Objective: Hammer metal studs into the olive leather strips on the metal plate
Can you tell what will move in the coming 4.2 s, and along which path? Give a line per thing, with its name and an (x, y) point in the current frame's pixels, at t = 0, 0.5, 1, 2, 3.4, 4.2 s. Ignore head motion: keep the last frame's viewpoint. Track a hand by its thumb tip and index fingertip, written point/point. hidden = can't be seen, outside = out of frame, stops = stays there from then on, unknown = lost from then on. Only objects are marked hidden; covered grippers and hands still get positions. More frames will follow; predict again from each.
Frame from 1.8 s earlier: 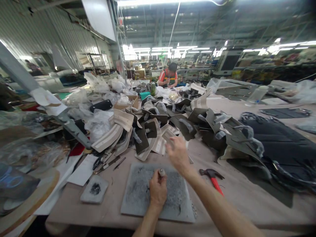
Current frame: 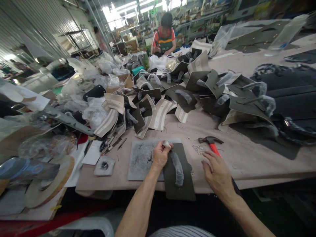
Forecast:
red and black claw hammer: (220, 161) (220, 162) (202, 151) (210, 154) (218, 162) (212, 164)
metal stud-setting punch: (165, 144) (168, 143) (172, 145) (172, 146) (170, 145) (170, 142)
left hand: (171, 145)/(169, 143) (172, 146)/(171, 144) (174, 149)/(176, 147) (174, 150)/(175, 146) (174, 147)/(172, 143) (174, 145)/(173, 143)
right hand: (204, 162)/(201, 154) (218, 165)/(219, 164) (200, 154)/(206, 160) (200, 159)/(197, 151) (186, 160)/(188, 153) (208, 162)/(209, 165)

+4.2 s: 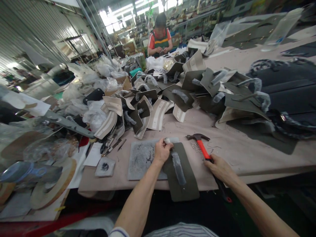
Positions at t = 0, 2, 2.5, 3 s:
red and black claw hammer: (209, 161) (219, 150) stops
metal stud-setting punch: (167, 142) hidden hidden (153, 146)
right hand: (206, 160)/(207, 163) (207, 140)/(208, 141) unknown

